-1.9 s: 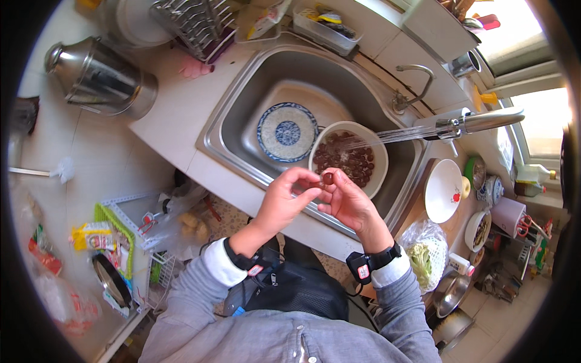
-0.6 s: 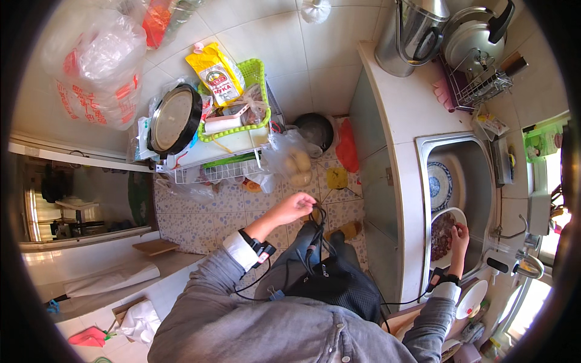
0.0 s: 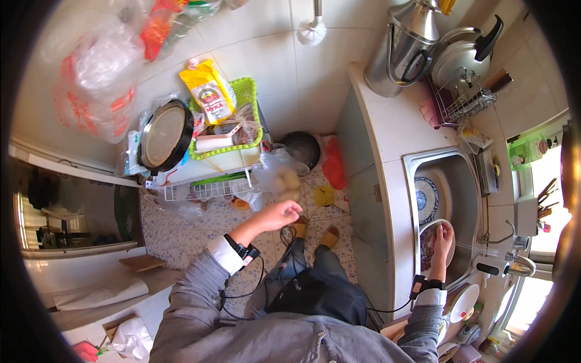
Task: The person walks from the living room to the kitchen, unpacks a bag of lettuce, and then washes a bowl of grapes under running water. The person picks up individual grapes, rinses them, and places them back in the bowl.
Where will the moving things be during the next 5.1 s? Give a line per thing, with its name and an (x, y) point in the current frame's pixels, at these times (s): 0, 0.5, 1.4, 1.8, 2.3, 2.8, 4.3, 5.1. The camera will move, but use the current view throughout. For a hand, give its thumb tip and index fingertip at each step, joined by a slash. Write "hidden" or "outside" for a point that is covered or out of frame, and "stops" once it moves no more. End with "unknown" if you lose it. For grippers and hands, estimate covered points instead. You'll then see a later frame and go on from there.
clear empty plastic bag: (294, 156) (294, 156) (294, 154) (298, 167) (308, 169) (329, 168) (318, 194) (318, 200)
single dark red grape: hidden hidden hidden hidden hidden (426, 214) hidden (347, 238)
left hand: (298, 217)/(299, 211) (329, 206)/(329, 202) (298, 166)/(293, 164) (310, 186)/(309, 188) (320, 170)/(319, 172) (321, 154)/(323, 159) (287, 171)/(284, 171) (300, 190)/(294, 188)
right hand: (441, 225)/(441, 223) (444, 223)/(443, 219) (432, 238)/(443, 228) (431, 236)/(438, 230) (439, 225)/(440, 223) (423, 216)/(426, 209) (346, 237)/(351, 244) (343, 241)/(349, 243)

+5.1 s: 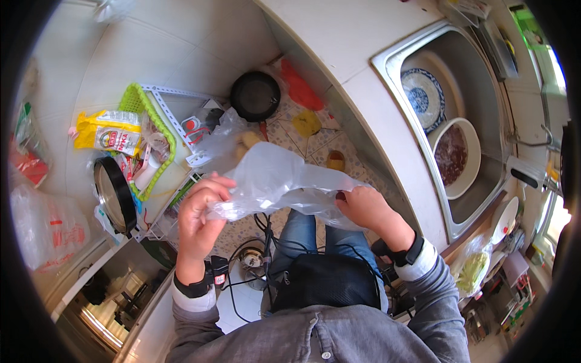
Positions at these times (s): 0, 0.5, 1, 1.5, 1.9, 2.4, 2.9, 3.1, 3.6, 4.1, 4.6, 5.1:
clear empty plastic bag: (275, 181) (304, 170) (307, 130) (319, 107) (326, 112) (326, 112) (326, 112) (326, 112) (326, 112) (326, 112) hidden hidden
small shiny wrapper scrap: (272, 100) (272, 100) (272, 100) (272, 100) (272, 100) (274, 103) (278, 104) (284, 110) (330, 147) hidden hidden hidden
left hand: (226, 214)/(220, 212) (289, 187)/(286, 179) (345, 156)/(348, 152) (350, 120)/(352, 116) (306, 111)/(307, 108) (285, 110)/(279, 104) (286, 112)/(277, 107) (294, 117)/(285, 111) (329, 163)/(328, 151) (347, 156)/(342, 149) (346, 159)/(343, 159) (325, 160)/(324, 165)
right hand: (338, 204)/(348, 198) (343, 216)/(345, 199) (353, 215)/(352, 197) (387, 198)/(380, 180) (400, 150)/(421, 118) (398, 154)/(416, 120) (398, 153)/(420, 119) (403, 159)/(427, 124) (399, 156)/(419, 124) (387, 155)/(405, 121) (376, 149)/(393, 114) (470, 165)/(466, 160)

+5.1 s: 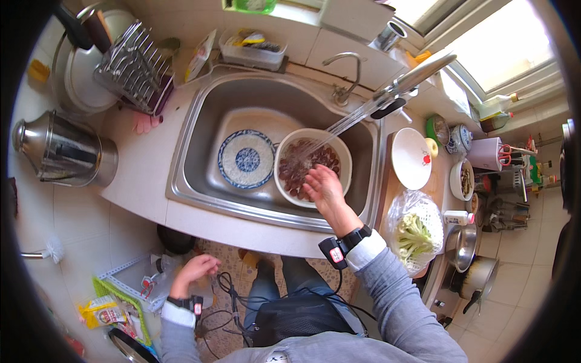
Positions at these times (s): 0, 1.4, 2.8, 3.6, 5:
handful of red grapes: hidden (306, 161) (310, 180) (324, 183) (349, 161)
left hand: (216, 261)/(221, 262) (236, 273)/(238, 257) (268, 251)/(271, 236) (315, 180)/(313, 166) (244, 223)/(245, 220)
right hand: (318, 167)/(316, 163) (294, 169)/(295, 148) (306, 162)/(297, 169) (330, 161)/(312, 165) (349, 144)/(335, 146)

